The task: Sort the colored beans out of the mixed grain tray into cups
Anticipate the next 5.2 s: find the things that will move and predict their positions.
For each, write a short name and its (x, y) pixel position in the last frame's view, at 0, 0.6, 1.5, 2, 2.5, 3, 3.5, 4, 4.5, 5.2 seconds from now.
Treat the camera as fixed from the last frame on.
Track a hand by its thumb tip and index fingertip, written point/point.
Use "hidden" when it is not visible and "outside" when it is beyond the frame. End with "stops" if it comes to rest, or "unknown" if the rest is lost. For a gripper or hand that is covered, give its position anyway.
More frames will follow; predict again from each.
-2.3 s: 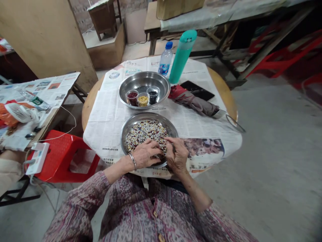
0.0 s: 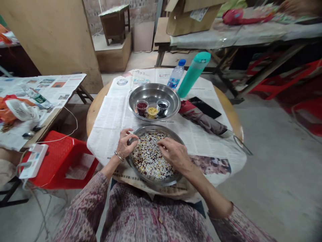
small black bean: (158, 144) (164, 105) (163, 106) (163, 105) hidden hidden hidden hidden hidden hidden
right hand: (161, 146)/(156, 146) (165, 104)/(164, 104) (163, 106)/(163, 106) (163, 105)/(163, 106) (144, 152)/(145, 154) (156, 139)/(156, 139) (165, 159)/(159, 158) (160, 152)/(158, 148) (144, 159)/(139, 157) (154, 161)/(146, 156)

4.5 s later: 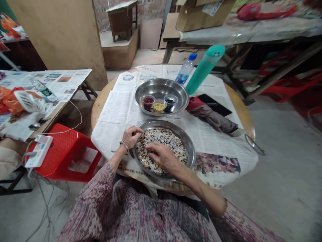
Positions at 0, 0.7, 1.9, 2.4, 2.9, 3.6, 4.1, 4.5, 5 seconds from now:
left hand: (140, 133)/(143, 133) (140, 133)/(143, 133) (140, 133)/(143, 133) (140, 132)/(143, 133) (141, 133)/(143, 133) (148, 146)/(150, 137) (159, 149)/(162, 147) (164, 171)/(174, 172) (164, 145)/(164, 135)
right hand: (148, 153)/(143, 151) (158, 155)/(150, 150) (162, 139)/(162, 133) (152, 156)/(147, 156) (160, 151)/(157, 156) (173, 150)/(170, 143) (169, 151)/(164, 150) (181, 154)/(171, 148) (183, 153)/(173, 150)

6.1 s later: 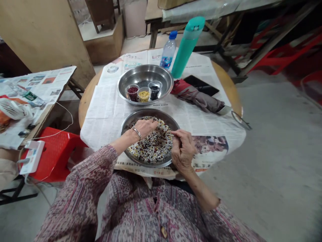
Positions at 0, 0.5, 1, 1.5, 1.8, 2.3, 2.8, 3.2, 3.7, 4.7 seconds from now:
left hand: (154, 127)/(155, 126) (156, 151)/(161, 149) (148, 128)/(149, 124) (168, 152)/(169, 149) (154, 129)/(155, 128) (151, 154)/(155, 145) (146, 134)/(143, 127) (157, 157)/(165, 157) (161, 136)/(160, 126) (133, 143)/(135, 143)
right hand: (176, 138)/(170, 133) (175, 138)/(170, 135) (176, 138)/(170, 135) (177, 138)/(171, 135) (176, 138)/(171, 135) (175, 138)/(170, 135) (175, 138)/(170, 136) (175, 138)/(170, 136) (175, 138)/(170, 136) (149, 147)/(143, 147)

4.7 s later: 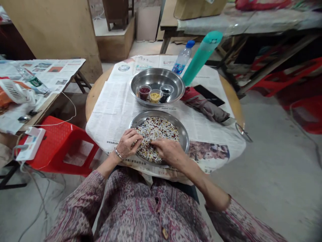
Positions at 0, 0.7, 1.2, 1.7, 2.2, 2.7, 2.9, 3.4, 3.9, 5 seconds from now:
small red bean: hidden hidden hidden (149, 140) (154, 96) (144, 91) (144, 92) hidden hidden hidden
left hand: (142, 140)/(144, 140) (139, 129)/(140, 127) (138, 127)/(139, 126) (135, 125)/(135, 121) stops
right hand: (156, 146)/(150, 146) (143, 146)/(138, 146) (157, 144)/(153, 141) (154, 141)/(150, 143) (155, 97)/(151, 97) (145, 90)/(145, 89) (145, 89)/(144, 89) (143, 136)/(141, 139) (151, 124)/(151, 122) (150, 134)/(146, 131)

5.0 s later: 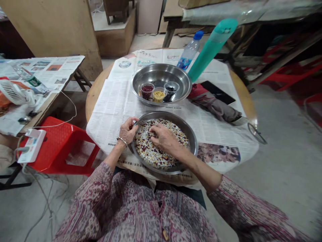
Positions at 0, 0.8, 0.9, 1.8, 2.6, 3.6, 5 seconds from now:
left hand: (137, 127)/(139, 122) (137, 126)/(139, 122) (137, 126)/(139, 122) (137, 126)/(138, 122) (138, 126)/(140, 122) (157, 162)/(160, 164) (160, 125)/(163, 126)
right hand: (153, 136)/(149, 133) (165, 143)/(159, 136) (162, 144)/(157, 143) (144, 139)/(145, 132) (177, 144)/(173, 137) (172, 163)/(167, 165) (185, 149)/(183, 147)

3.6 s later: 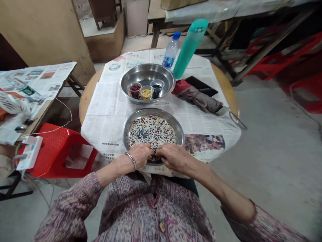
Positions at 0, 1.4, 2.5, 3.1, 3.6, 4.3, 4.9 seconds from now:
left hand: (149, 156)/(152, 158) (150, 122)/(153, 122) (155, 137)/(158, 139) (160, 140)/(166, 133) (146, 137)/(149, 139) (151, 134)/(162, 135) (156, 130)/(159, 128)
right hand: (163, 156)/(159, 158) (172, 142)/(170, 140) (180, 140)/(174, 136) (178, 140)/(173, 135) stops

